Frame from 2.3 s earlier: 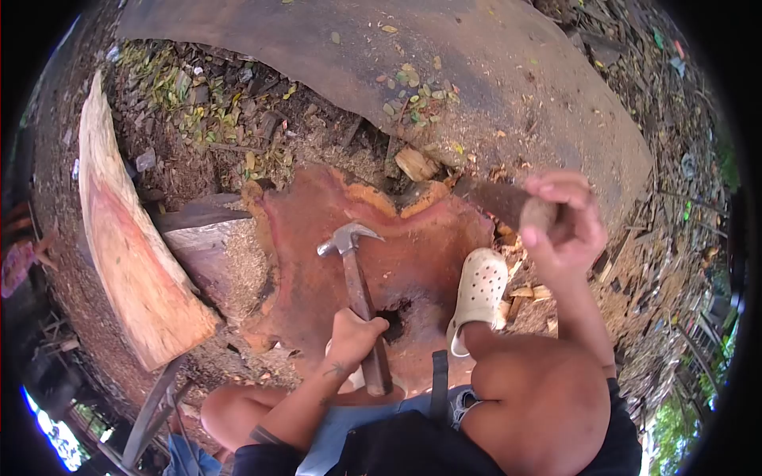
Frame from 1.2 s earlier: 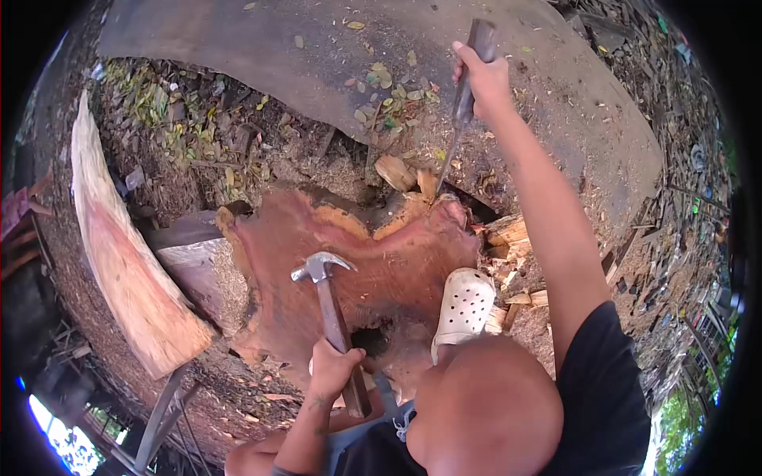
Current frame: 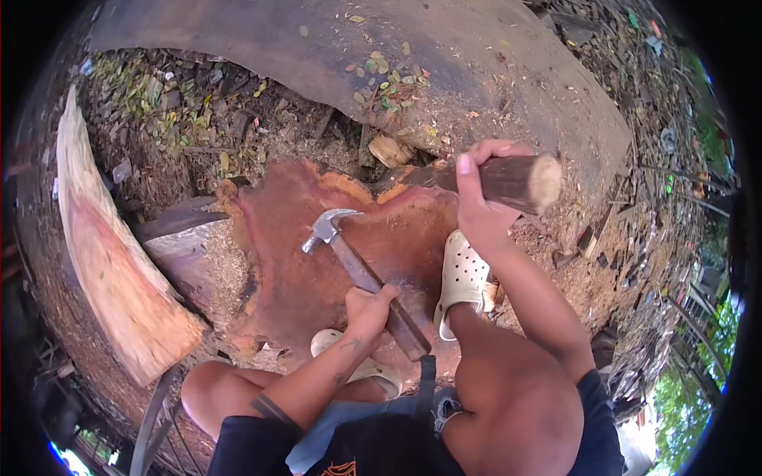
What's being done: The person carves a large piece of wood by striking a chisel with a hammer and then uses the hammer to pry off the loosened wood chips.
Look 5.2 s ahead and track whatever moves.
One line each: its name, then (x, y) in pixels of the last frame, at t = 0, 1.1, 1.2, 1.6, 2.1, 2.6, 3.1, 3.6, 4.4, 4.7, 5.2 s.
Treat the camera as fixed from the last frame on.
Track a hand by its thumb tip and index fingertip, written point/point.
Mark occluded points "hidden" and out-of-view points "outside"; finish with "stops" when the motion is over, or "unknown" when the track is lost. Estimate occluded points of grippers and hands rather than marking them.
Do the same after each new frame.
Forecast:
claw hammer with wooden handle: (362, 276) (383, 290) (390, 302) (401, 281) (394, 264) (285, 267) (295, 225) (260, 253) (273, 266) (249, 278) (429, 293)
chisel with wooden handle: (482, 181) (455, 166) (466, 176) (481, 145) (439, 130) (435, 104) (445, 205) (507, 216) (475, 191) (484, 183) (473, 185)
left hand: (394, 286)/(393, 294) (387, 268)/(388, 265) (402, 284)/(401, 282) (432, 274)/(428, 276) (419, 265)/(415, 269) (310, 279)/(301, 274) (319, 243)/(304, 245) (290, 261)/(281, 263) (301, 277)/(291, 272) (272, 300)/(265, 278) (413, 324)/(403, 319)
right hand: (462, 157)/(495, 148) (427, 187)/(442, 165) (437, 204)/(448, 174) (462, 164)/(463, 139) (422, 146)/(430, 113) (403, 119)/(421, 109) (421, 201)/(441, 192) (473, 206)/(508, 190) (443, 190)/(452, 186) (453, 190)/(464, 171) (446, 190)/(456, 174)

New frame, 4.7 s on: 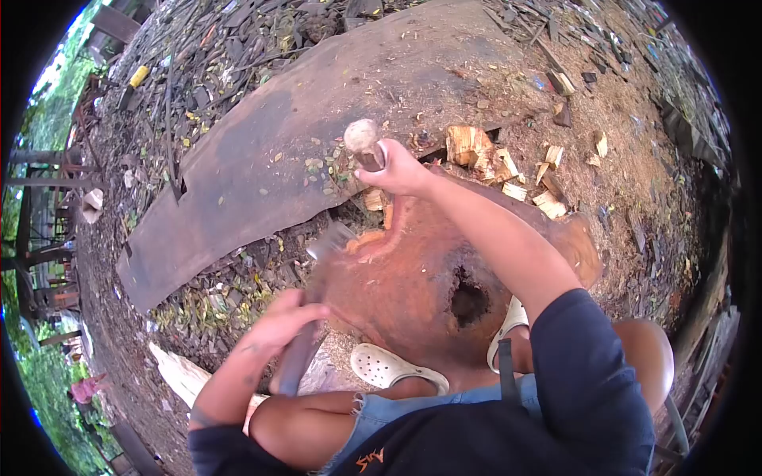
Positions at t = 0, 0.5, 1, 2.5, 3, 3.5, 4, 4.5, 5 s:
claw hammer with wooden handle: (310, 309) (309, 212) hidden (244, 320) (261, 347) (238, 319) (273, 311) (134, 358) (149, 320)
chisel with wooden handle: (370, 154) (365, 161) (361, 163) (369, 174) (357, 162) (336, 143) (366, 180) (357, 181) (370, 184)
left hand: (327, 311)/(323, 307) (327, 230)/(318, 231) unknown
right hand: (359, 175)/(358, 162) (355, 179)/(353, 167) (358, 184)/(352, 165) (367, 196)/(361, 182) (353, 182)/(358, 175) (326, 154)/(333, 148) (352, 197)/(351, 187) (360, 195)/(351, 184) (367, 200)/(357, 188)

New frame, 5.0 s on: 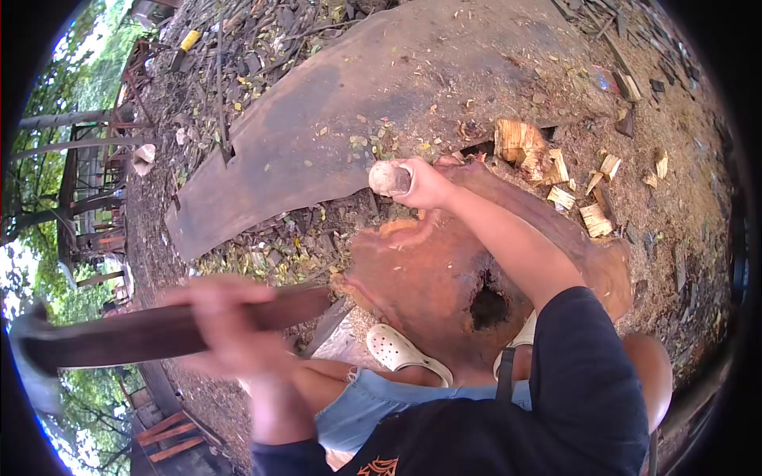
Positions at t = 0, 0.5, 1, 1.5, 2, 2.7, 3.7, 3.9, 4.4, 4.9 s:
claw hammer with wooden handle: (161, 333) (215, 313) (231, 311) (231, 327) (240, 323) (245, 325) (139, 301) (186, 217) (143, 223) (96, 293)
chisel with wooden handle: (398, 181) (408, 185) (392, 146) (396, 159) (376, 152) (394, 143) (380, 128) (374, 133) (386, 136) (387, 144)
left hand: (230, 287)/(222, 284) (241, 320)/(241, 314) (247, 338)/(258, 333) (247, 359)/(258, 350) (257, 354)/(267, 346) (265, 361)/(273, 352) (183, 321)/(184, 309) (255, 221)/(254, 220) (184, 195)/(193, 212) (42, 282)/(56, 239)
right hand: (392, 197)/(384, 183) (389, 188)/(398, 176) (379, 136)/(381, 126) (374, 150)/(386, 146) (354, 152)/(363, 146) (367, 157)/(378, 122) (355, 139)/(362, 130) (356, 144)/(357, 130) (370, 146)/(372, 132) (377, 157)/(379, 147)

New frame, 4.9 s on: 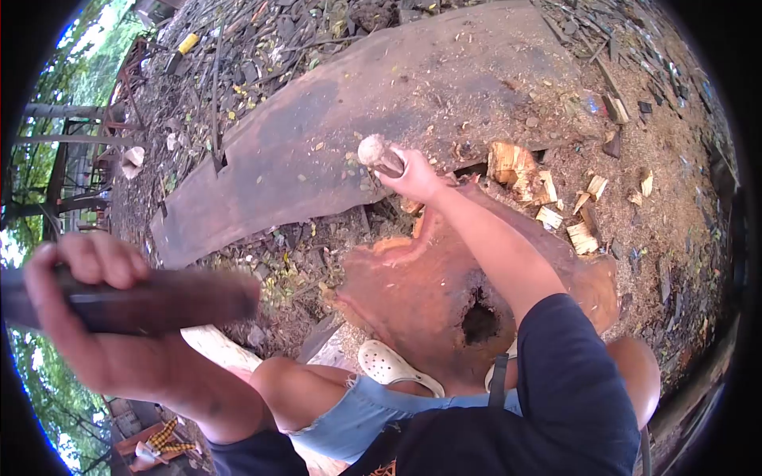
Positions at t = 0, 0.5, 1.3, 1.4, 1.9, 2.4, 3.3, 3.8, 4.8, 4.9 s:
claw hammer with wooden handle: (101, 301) (99, 302) (355, 245) (306, 252) (339, 250) (356, 259) (91, 322) (201, 282) (225, 300) (226, 294)
chisel with wooden handle: (391, 163) (383, 167) (385, 175) (380, 172) (380, 173) (380, 175) (382, 174) (383, 178) (400, 146) (404, 140)
left hand: (36, 282)/(56, 233) (58, 270)/(84, 269) (376, 256)/(368, 259) (328, 271)/(324, 276) (359, 261)/(346, 255) (375, 256)/(369, 260) (114, 303)/(108, 296) (232, 296)/(226, 293) (226, 298)/(237, 296) (226, 295)/(239, 294)
right hand: (381, 176)/(382, 165) (378, 180)/(380, 164) (378, 186)/(380, 170) (375, 184)/(377, 167) (376, 188)/(377, 173) (376, 191)/(379, 174) (377, 190)/(376, 171) (385, 195)/(381, 171) (377, 110)/(388, 105) (383, 103)/(392, 100)

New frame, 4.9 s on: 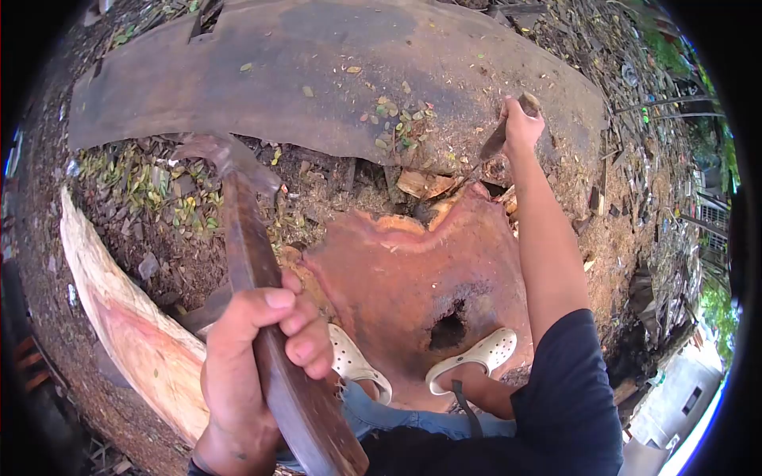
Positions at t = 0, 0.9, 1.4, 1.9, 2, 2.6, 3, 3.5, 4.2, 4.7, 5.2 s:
claw hammer with wooden handle: (256, 280) (191, 394) (321, 281) hidden hidden (479, 166) hidden (447, 100) (317, 236) (290, 279) (295, 312)
chisel with wooden handle: (495, 140) (500, 165) (506, 144) (490, 139) (490, 140) (485, 147) (487, 147) (478, 167) (534, 181) (513, 200) (516, 208)
left hand: (272, 290)/(288, 283) (196, 394)/(214, 379) (371, 315)/(346, 286) unknown
right hand: (506, 96)/(512, 100) (521, 132)/(527, 133) (482, 135)/(487, 141) (481, 143)/(481, 137) (481, 145)/(483, 139) (482, 153)/(484, 144) (481, 153)/(484, 144) (464, 164)/(467, 156) (536, 160)/(546, 160) (491, 187)/(502, 188) (488, 195)/(499, 198)

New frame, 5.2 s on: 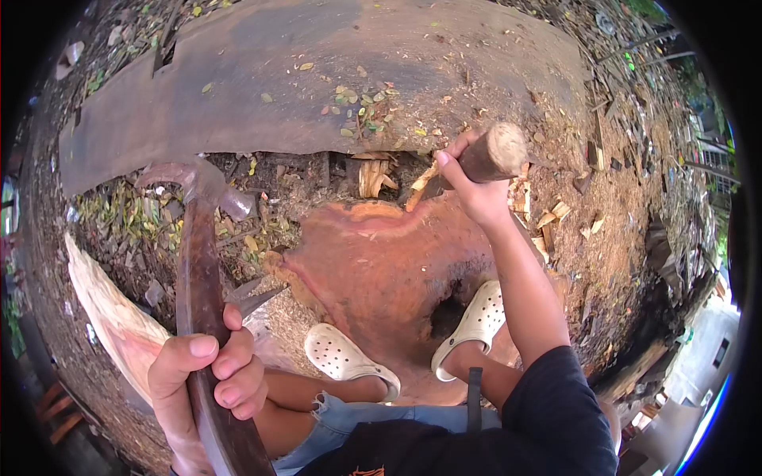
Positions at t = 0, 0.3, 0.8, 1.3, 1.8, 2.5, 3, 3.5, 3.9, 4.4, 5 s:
claw hammer with wooden handle: (200, 303) (213, 325) (227, 353) (246, 369) (275, 384) (451, 451) (497, 298) (434, 281) hidden hidden hidden
chisel with wooden handle: (476, 163) (474, 152) (459, 156) (467, 151) (457, 159) (458, 159) (468, 168) (469, 160) (469, 166) (471, 170) (461, 170)
left hand: (194, 333)/(228, 311) (203, 358)/(239, 335) (215, 382)/(257, 357) (230, 386)/(272, 363) (272, 393)/(300, 361) (492, 452)/(433, 409) (506, 344)/(472, 342) (442, 331)/(423, 327) unknown
right hand: (440, 155)/(454, 156) (435, 146)/(449, 148) (422, 164)/(431, 143) (429, 163)/(446, 163) (426, 172)/(436, 148) (441, 172)/(448, 142) (455, 179)/(459, 152) (453, 185)/(454, 154) (456, 186)/(457, 156) (459, 190)/(460, 165) (453, 188)/(453, 161)

